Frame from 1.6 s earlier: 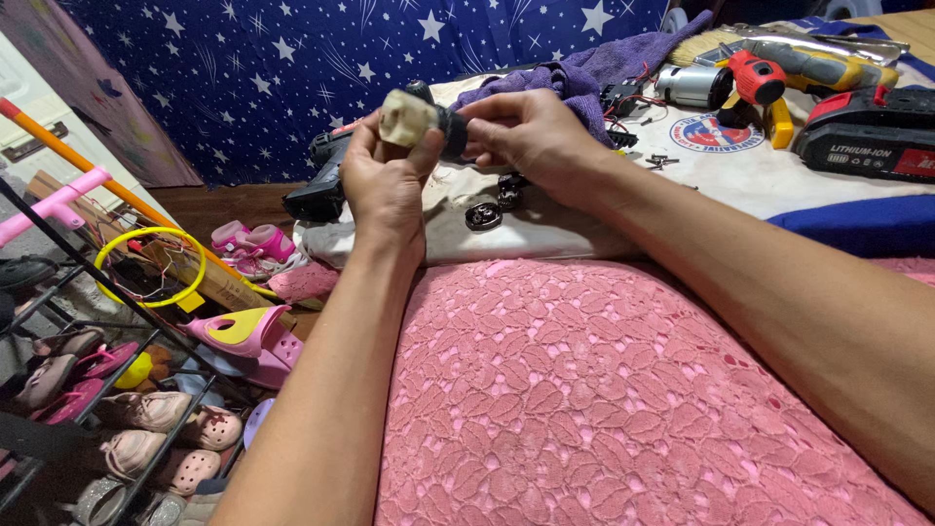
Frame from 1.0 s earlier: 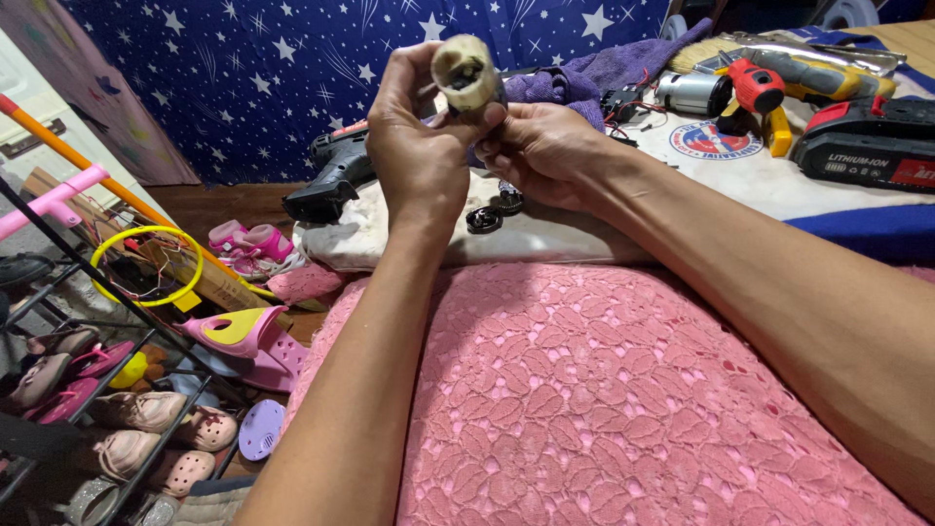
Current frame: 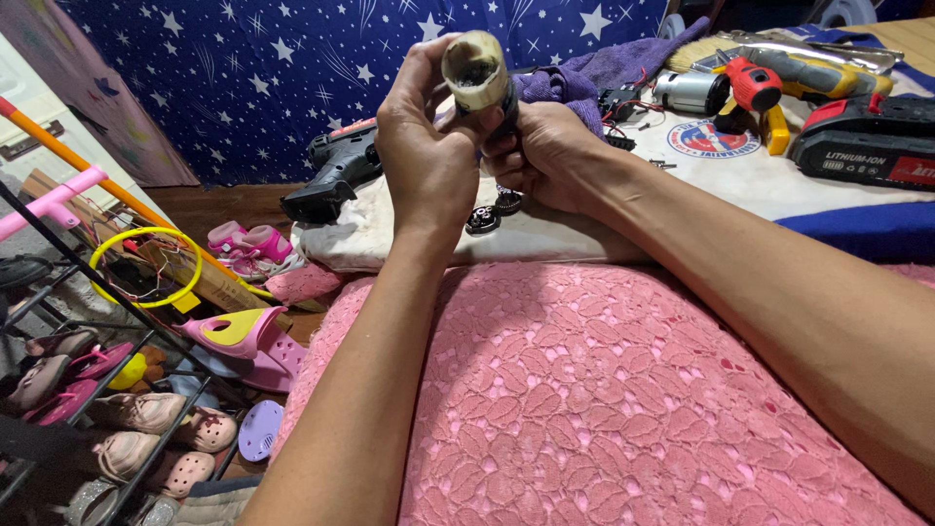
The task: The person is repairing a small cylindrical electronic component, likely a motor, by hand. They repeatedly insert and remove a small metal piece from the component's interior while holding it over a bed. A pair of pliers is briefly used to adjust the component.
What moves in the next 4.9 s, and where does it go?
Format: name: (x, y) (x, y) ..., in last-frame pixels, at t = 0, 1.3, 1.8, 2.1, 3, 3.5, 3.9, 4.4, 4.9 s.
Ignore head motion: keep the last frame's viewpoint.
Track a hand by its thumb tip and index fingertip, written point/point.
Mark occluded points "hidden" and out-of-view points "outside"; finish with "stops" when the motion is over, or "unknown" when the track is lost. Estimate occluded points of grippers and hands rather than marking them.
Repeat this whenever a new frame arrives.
cream cylindrical gearbox housing with black base: (478, 76) (460, 63) (461, 75) (463, 79) (466, 110) (449, 123) (473, 110) (472, 102) (409, 123)
left hand: (499, 109)/(474, 45) (497, 92)/(449, 45) (499, 104)/(447, 58) (493, 113)/(451, 63) (497, 140)/(454, 86) (484, 142)/(439, 106) (504, 136)/(458, 86) (493, 135)/(460, 82) (435, 147)/(404, 106)
right hand: (484, 108)/(499, 127) (482, 125)/(464, 111) (485, 123)/(468, 119) (479, 116)/(472, 118) (476, 123)/(471, 133) (479, 137)/(466, 144) (482, 132)/(468, 133) (482, 130)/(479, 138) (471, 130)/(460, 142)

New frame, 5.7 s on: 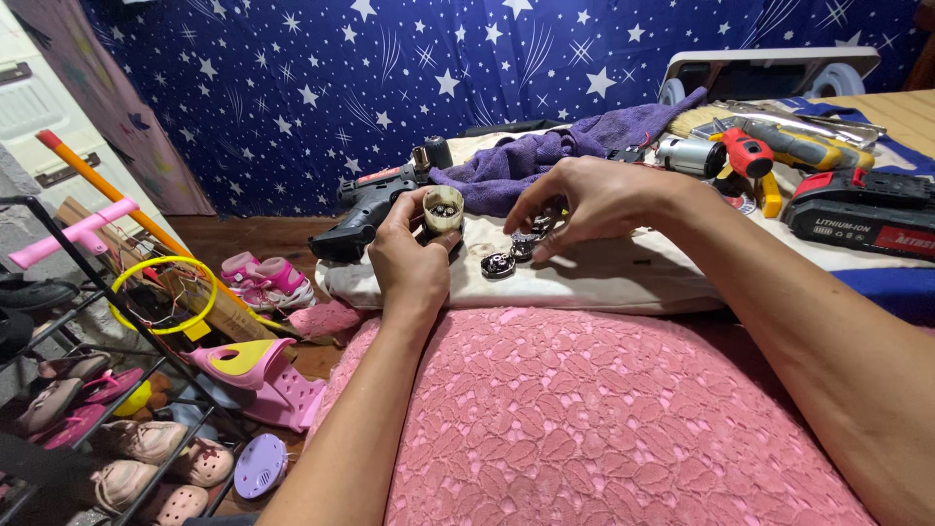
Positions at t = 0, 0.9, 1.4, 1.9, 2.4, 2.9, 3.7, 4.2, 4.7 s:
small dark metal gear carrier: (524, 245) (510, 178) (509, 163) (464, 204) (457, 211) hidden hidden hidden hidden
left hand: (455, 233)/(439, 194) (459, 235)/(444, 194) (474, 233)/(449, 195) stops
right hand: (534, 268)/(505, 231) (521, 182)/(500, 178) (518, 166)/(501, 166) (470, 220)/(464, 191) (458, 226)/(462, 202) (451, 223)/(449, 197) (468, 216)/(457, 212) stops

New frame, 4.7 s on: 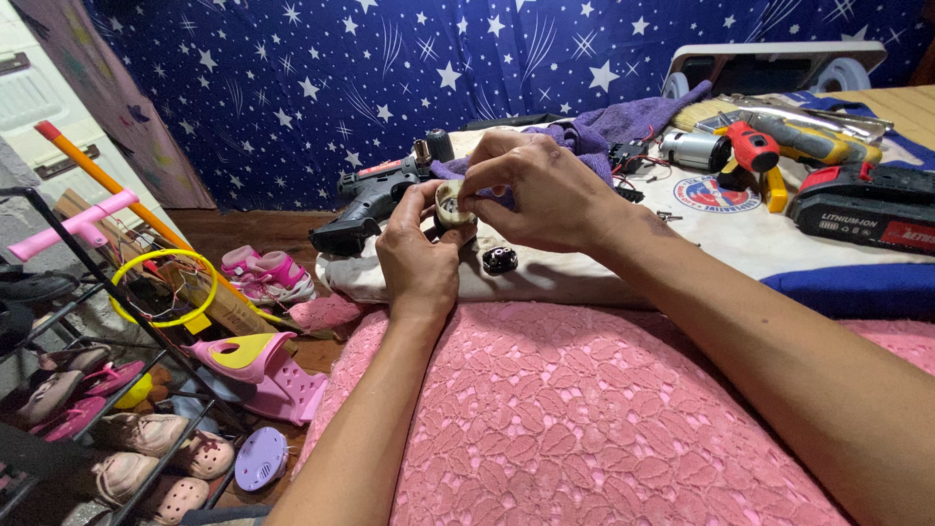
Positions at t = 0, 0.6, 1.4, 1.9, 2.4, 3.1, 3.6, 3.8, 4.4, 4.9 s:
cream cylindrical gearbox housing with black base: (451, 206) (433, 200) (422, 197) (428, 197) (436, 203) stops
left hand: (473, 222)/(450, 188) (453, 211)/(432, 184) (435, 210)/(416, 176) (447, 210)/(427, 180) (457, 214)/(432, 186) (458, 215)/(440, 187) (462, 214)/(442, 187) (462, 208)/(443, 188) (460, 217)/(434, 187) (458, 216)/(433, 185)
right hand: (471, 201)/(459, 201) (456, 218)/(451, 208) (440, 216)/(435, 206) (451, 209)/(453, 200) (459, 207)/(461, 202) (452, 200)/(458, 195) (458, 205)/(474, 196) (446, 192)/(469, 189) (458, 201)/(455, 194) (495, 211)/(446, 197)

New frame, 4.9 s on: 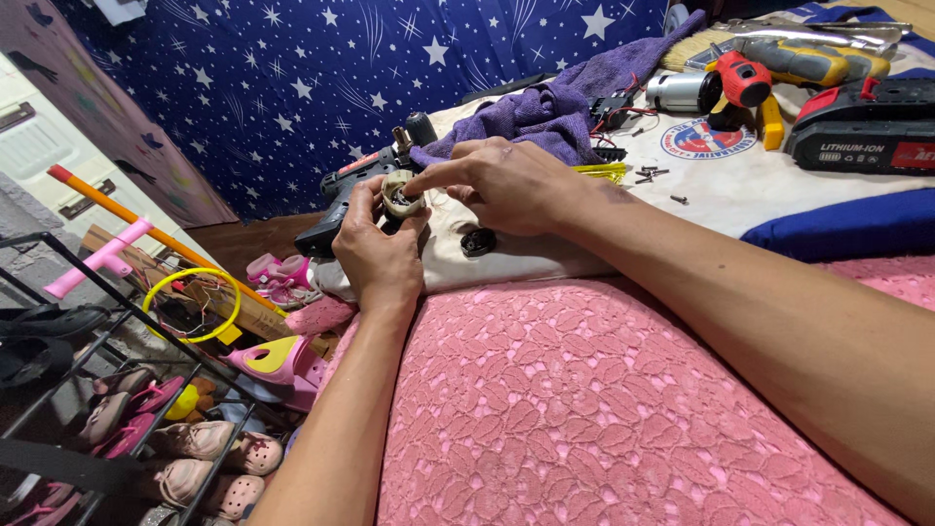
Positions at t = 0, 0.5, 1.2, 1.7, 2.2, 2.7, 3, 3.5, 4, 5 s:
right hand: (454, 197)/(404, 190) (451, 195)/(401, 191) (423, 188)/(430, 187) (427, 198)/(437, 190) (420, 185)/(428, 178) (414, 201)/(414, 194) (416, 195)/(425, 193) (430, 197)/(431, 196) (414, 193)/(424, 173) (413, 191)/(435, 184)

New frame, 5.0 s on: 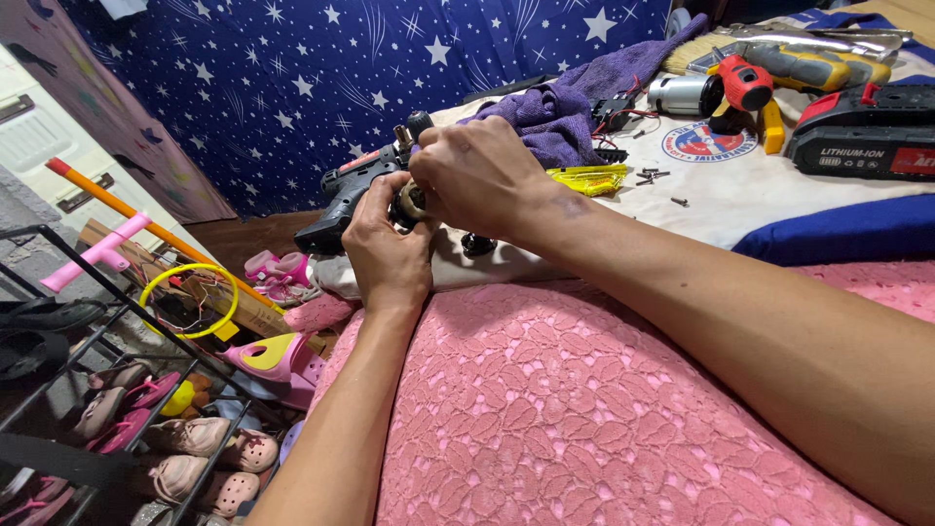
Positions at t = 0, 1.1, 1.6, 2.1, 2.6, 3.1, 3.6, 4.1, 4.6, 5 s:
left hand: (430, 211)/(409, 179) (438, 210)/(412, 180) (409, 191)/(412, 178) (405, 182)/(416, 176) (408, 197)/(412, 175) (417, 213)/(414, 175) (416, 214)/(416, 174) (416, 211)/(416, 176) (412, 184)/(421, 176) (414, 176)/(428, 180)
right hand: (419, 188)/(441, 182) (418, 184)/(427, 184) (422, 188)/(430, 166) (427, 191)/(428, 182) (418, 207)/(419, 188) (425, 218)/(422, 190) (424, 209)/(419, 189) (417, 211)/(416, 192) (419, 191)/(417, 175) (426, 172)/(422, 165)

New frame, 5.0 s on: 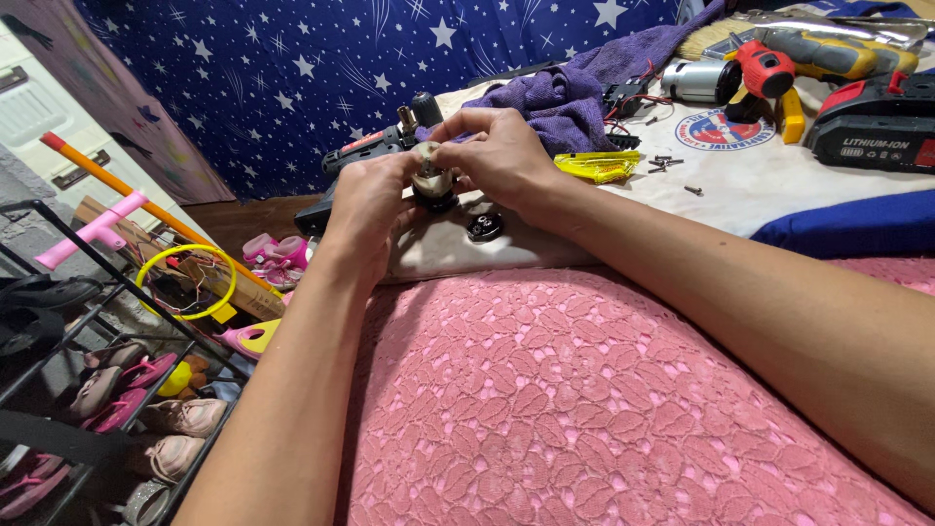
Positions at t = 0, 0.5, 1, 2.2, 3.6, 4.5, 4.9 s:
left hand: (421, 157)/(434, 163) (420, 169)/(419, 163) (425, 152)/(423, 141) (410, 169)/(400, 166) (407, 153)/(403, 147) stops

